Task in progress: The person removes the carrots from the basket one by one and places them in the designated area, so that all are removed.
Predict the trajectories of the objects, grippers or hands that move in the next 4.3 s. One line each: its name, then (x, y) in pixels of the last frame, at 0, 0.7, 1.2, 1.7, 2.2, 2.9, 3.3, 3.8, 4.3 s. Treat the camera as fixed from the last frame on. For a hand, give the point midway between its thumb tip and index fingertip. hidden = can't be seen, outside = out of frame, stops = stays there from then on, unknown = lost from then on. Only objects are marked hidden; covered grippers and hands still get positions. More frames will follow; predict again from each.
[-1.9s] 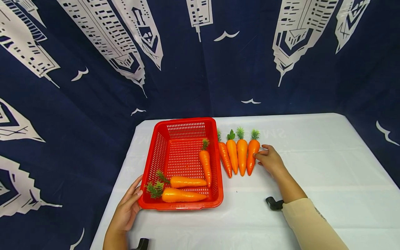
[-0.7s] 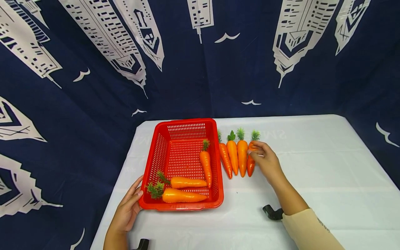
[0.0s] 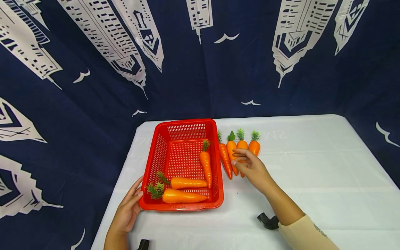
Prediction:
right hand: (237, 156) (223, 163) (213, 169) (201, 178) (193, 185) (184, 193) (182, 193) (182, 197) (182, 197)

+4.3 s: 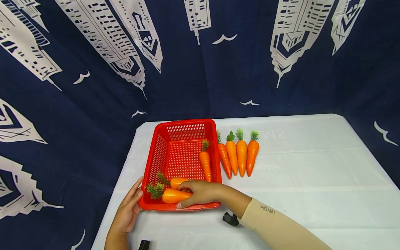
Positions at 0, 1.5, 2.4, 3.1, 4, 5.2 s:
light orange carrot with feathery leaves: (180, 197) (179, 197) (178, 196) (179, 189) (181, 184) (190, 169)
right hand: (181, 197) (180, 199) (181, 196) (181, 189) (184, 183) (193, 169)

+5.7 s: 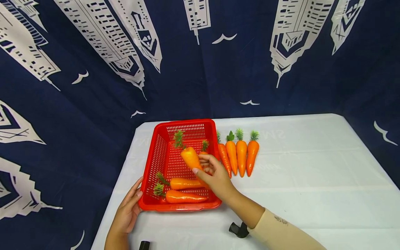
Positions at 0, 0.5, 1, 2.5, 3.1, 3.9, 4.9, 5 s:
light orange carrot with feathery leaves: (195, 164) (205, 157) (219, 150) (250, 145) (259, 146) (262, 152) (260, 156) (260, 156)
right hand: (199, 163) (210, 155) (224, 147) (255, 141) (264, 142) (269, 147) (268, 150) (268, 150)

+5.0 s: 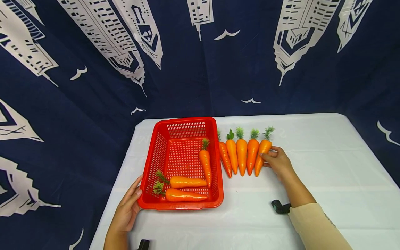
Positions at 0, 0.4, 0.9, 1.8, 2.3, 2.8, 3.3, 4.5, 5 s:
right hand: (270, 150) (269, 151) (270, 151) (272, 145) (268, 144) (263, 145) (255, 149) (229, 167) (217, 174)

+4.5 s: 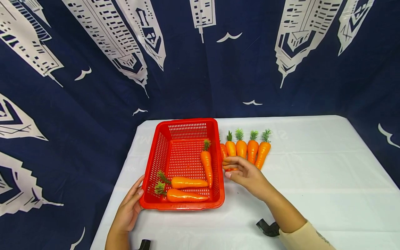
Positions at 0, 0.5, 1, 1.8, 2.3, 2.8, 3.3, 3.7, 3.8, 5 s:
right hand: (230, 167) (219, 174) (210, 180) (197, 183) (190, 188) (185, 195) (185, 197) stops

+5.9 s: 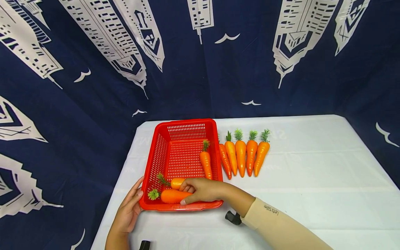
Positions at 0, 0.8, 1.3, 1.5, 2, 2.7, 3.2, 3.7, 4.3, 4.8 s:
deep orange carrot with round leaf tuft: (179, 197) (176, 196) (175, 195) (175, 195) (175, 191) (176, 183) (178, 176) (184, 167) (192, 158) (206, 153)
right hand: (184, 198) (185, 197) (185, 196) (185, 195) (184, 192) (185, 184) (187, 178) (192, 171) (200, 163) (213, 159)

